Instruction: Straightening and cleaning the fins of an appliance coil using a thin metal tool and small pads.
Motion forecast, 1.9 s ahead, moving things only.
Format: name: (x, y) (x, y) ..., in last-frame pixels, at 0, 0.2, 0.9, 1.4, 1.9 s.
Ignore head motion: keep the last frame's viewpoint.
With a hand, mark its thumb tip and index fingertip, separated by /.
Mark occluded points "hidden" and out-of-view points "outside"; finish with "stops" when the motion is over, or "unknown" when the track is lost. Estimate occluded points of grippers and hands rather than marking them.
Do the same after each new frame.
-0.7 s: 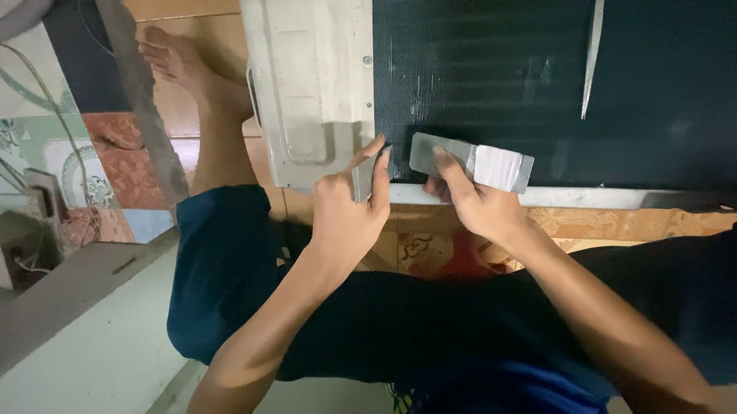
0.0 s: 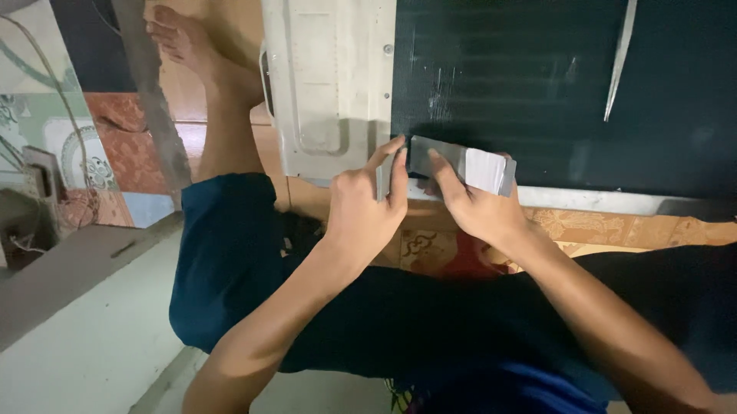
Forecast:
metal blade with white tape wrap: (463, 166) (461, 166) (455, 167) (433, 167) (424, 181)
right hand: (434, 149)/(444, 187) (433, 146)/(443, 185) (437, 150)/(447, 193) (413, 156)/(438, 195) (409, 173)/(423, 200)

